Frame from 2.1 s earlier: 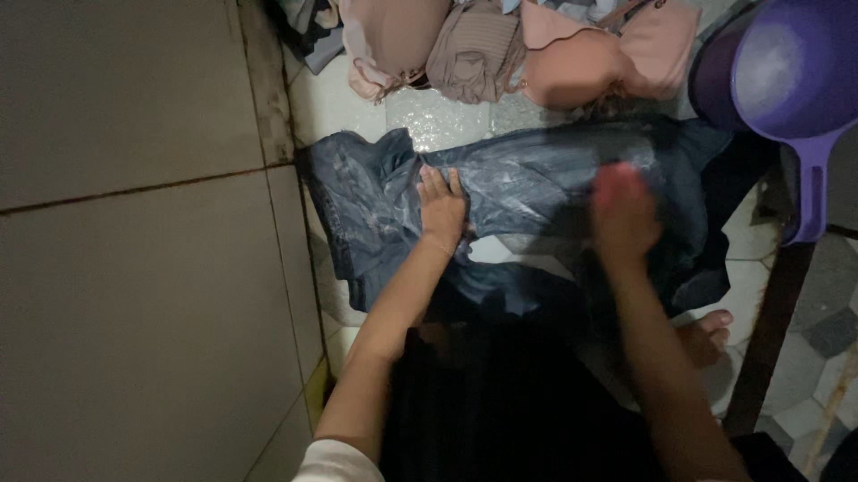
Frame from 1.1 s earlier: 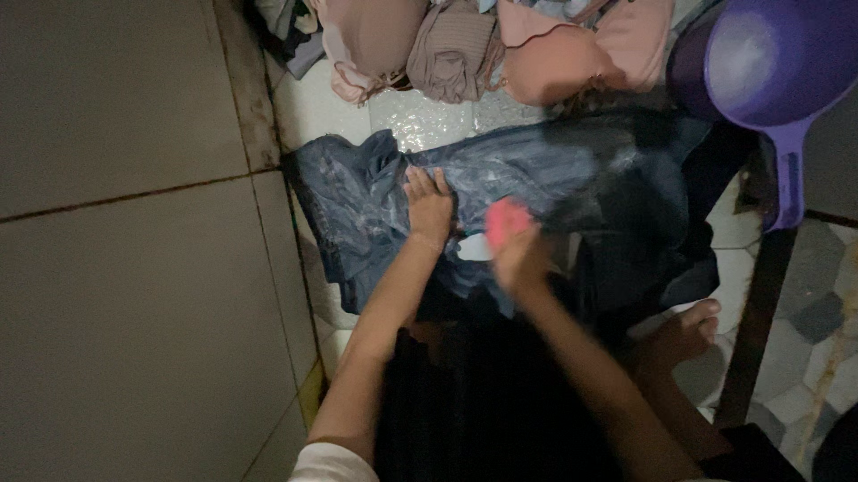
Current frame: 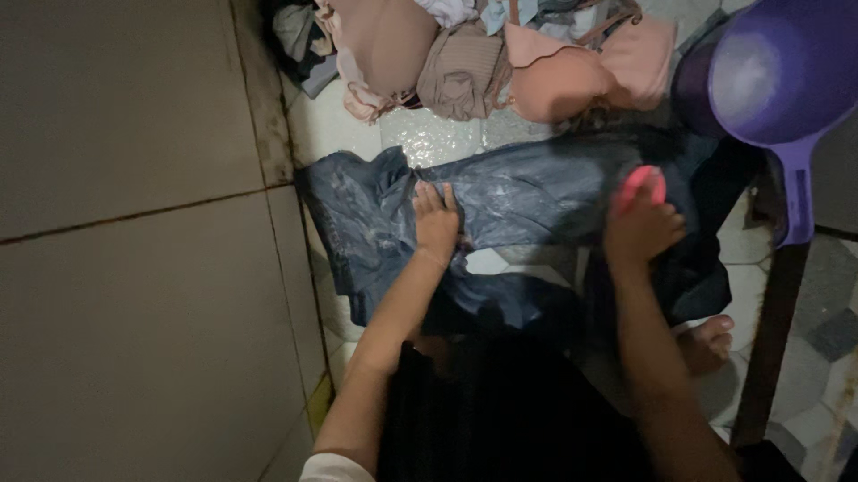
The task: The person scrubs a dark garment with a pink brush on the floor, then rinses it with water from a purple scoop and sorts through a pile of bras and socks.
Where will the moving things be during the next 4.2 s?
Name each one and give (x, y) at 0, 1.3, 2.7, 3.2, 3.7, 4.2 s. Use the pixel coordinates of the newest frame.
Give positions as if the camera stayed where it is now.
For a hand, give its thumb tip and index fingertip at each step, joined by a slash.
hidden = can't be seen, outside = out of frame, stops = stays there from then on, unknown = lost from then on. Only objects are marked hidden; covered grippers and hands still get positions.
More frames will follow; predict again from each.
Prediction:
pink scrub brush: (641, 191) (618, 170) (482, 219) (501, 222) (534, 218) (555, 217)
dark blue trousers: (493, 218) (486, 216) (454, 222) (460, 226) (455, 228) (457, 233)
left hand: (449, 209)/(444, 178) (456, 230)/(436, 179) (438, 222)/(437, 176) (438, 235)/(435, 181) (424, 214)/(431, 181) (425, 217)/(435, 189)
right hand: (591, 198)/(620, 184) (590, 165)/(610, 167) (469, 236)/(474, 196) (487, 227)/(516, 216) (510, 226)/(542, 198) (531, 231)/(559, 203)

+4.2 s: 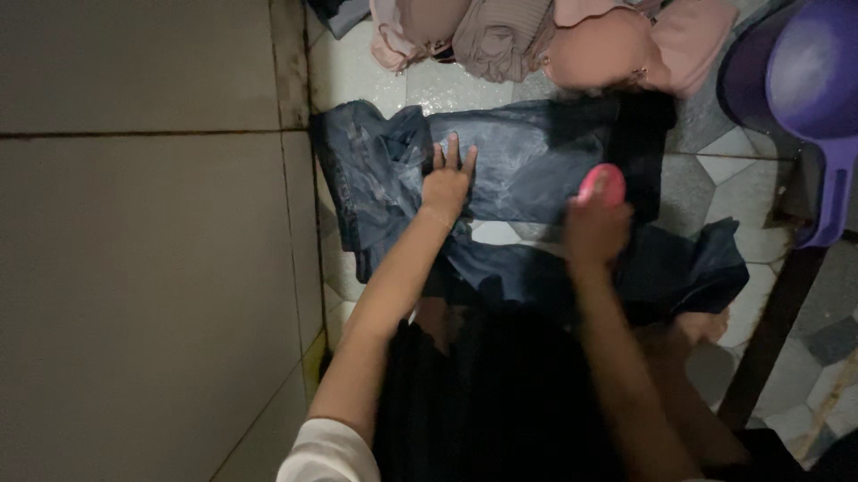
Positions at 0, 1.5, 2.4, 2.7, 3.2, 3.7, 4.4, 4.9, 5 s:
pink scrub brush: (601, 189) (490, 214) (513, 204) (603, 139) (616, 117) (604, 104) (562, 119) (565, 123) (508, 143)
right hand: (573, 201)/(608, 174) (472, 218)/(484, 203) (496, 224)/(507, 189) (575, 157)/(595, 147) (577, 132)/(599, 138) (569, 123)/(605, 100) (538, 133)/(560, 121) (544, 144)/(567, 125) (496, 158)/(520, 143)

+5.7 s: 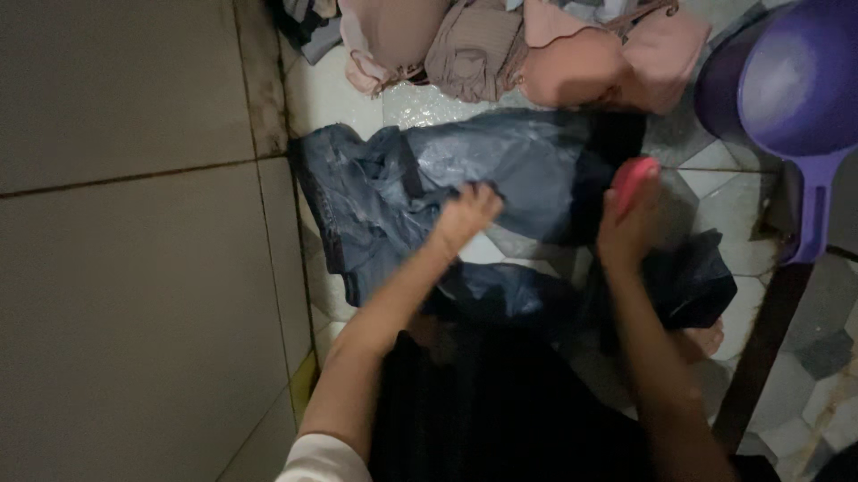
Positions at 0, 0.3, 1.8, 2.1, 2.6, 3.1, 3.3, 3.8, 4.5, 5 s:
pink scrub brush: (633, 185) (561, 214) (583, 145) (505, 224) (485, 258) (515, 213) (541, 195) (500, 239) (567, 185) (557, 197)
dark blue trousers: (469, 187) (460, 203) (434, 201) (424, 202) stops
left hand: (481, 204)/(488, 189) (447, 137)/(441, 128) (477, 216)/(486, 174) (467, 195)/(487, 173) (461, 201)/(484, 177) (458, 197)/(484, 175) (458, 198)/(485, 177) (460, 196)/(484, 173) (488, 222)/(485, 172) (477, 222)/(485, 167)
right hand: (607, 191)/(650, 168) (549, 235)/(572, 192) (557, 164)/(576, 158) (498, 237)/(504, 221) (484, 261)/(482, 245) (505, 225)/(511, 206) (525, 202)/(527, 188) (486, 247)/(484, 240) (536, 212)/(540, 181) (545, 208)/(553, 178)

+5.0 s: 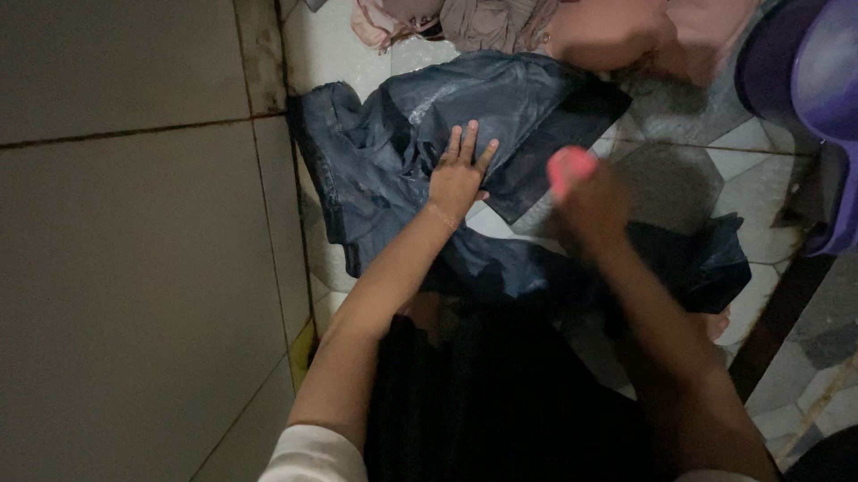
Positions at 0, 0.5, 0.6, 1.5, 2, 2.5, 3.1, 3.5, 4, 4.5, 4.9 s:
pink scrub brush: (572, 173) (558, 194) (580, 177) (570, 155) (536, 188) (495, 230) (672, 262) stops
dark blue trousers: (429, 170) (430, 170) (431, 170) (431, 162) (431, 160) (428, 161) (432, 221) (422, 228) (457, 294) (483, 255) (567, 339)
left hand: (484, 198)/(497, 140) (484, 195)/(499, 139) (483, 196)/(499, 140) (478, 196)/(499, 143) (473, 193)/(496, 144) (468, 175)/(500, 145) (506, 286)/(507, 208) (489, 337)/(497, 265) (458, 306)/(439, 255) (466, 249)/(462, 225) (625, 477)/(639, 453)
right hand: (558, 185)/(569, 153) (534, 205)/(537, 190) (551, 199)/(566, 170) (547, 175)/(549, 158) (527, 196)/(544, 177) (487, 238)/(487, 221) (635, 247)/(722, 247) (570, 276)/(634, 270) (604, 373)/(608, 347) (572, 372)/(703, 333) (592, 310)/(671, 290)

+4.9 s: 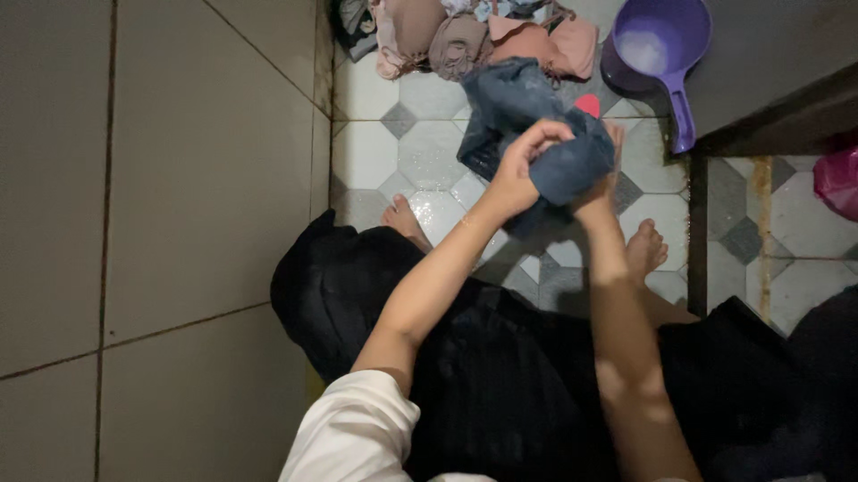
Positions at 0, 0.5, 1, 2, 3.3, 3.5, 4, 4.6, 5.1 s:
dark blue trousers: (534, 141) (518, 141) (541, 140) (535, 143) (542, 139) (538, 154) (533, 171) (552, 150) (547, 185)
left hand: (569, 164)/(569, 140) (453, 141)/(449, 113) (558, 139)/(539, 73) (526, 130)/(518, 126) (514, 104)/(476, 97) (550, 174)/(523, 136) (527, 149)/(513, 152) (522, 168)/(508, 171) (526, 198)/(513, 198)
right hand: (555, 160)/(592, 122) (554, 174)/(571, 138) (545, 168)/(591, 127) (532, 187)/(558, 148) (528, 195)/(538, 151) (528, 206)/(552, 151) (529, 191)/(547, 164) (567, 164)/(585, 163) (513, 149)/(540, 108)

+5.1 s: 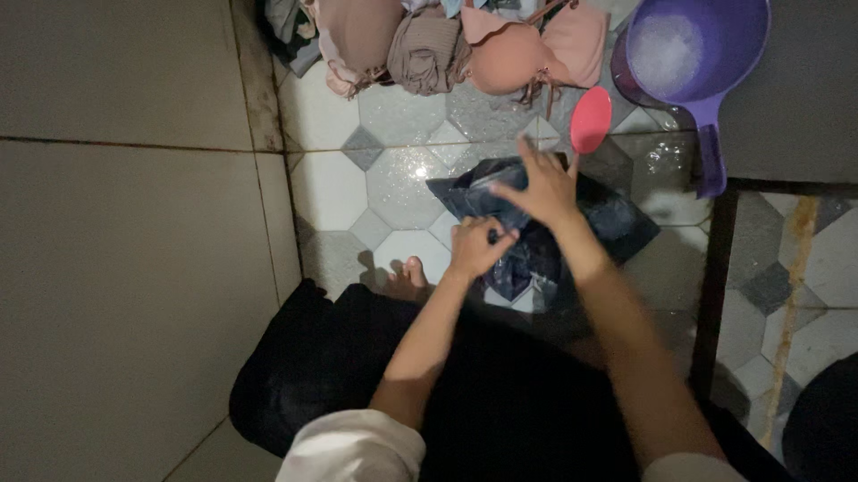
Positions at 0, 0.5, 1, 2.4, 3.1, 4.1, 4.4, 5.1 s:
dark blue trousers: (539, 228) (533, 231) (524, 215) (598, 320) (537, 258) (660, 324) (637, 234) (702, 279)
left hand: (514, 241)/(499, 237) (509, 198)/(458, 181) (507, 147)/(484, 150) (632, 394)/(626, 319) (506, 218)/(504, 197) (635, 310)/(644, 236) (600, 235)/(592, 172) (655, 376)/(627, 198)
right hand: (495, 187)/(526, 131) (507, 230)/(522, 202) (548, 176)/(546, 179) (713, 224)/(706, 211) (523, 298)/(534, 263) (767, 249)/(799, 190) (637, 331)/(715, 240) (663, 248)/(706, 212)

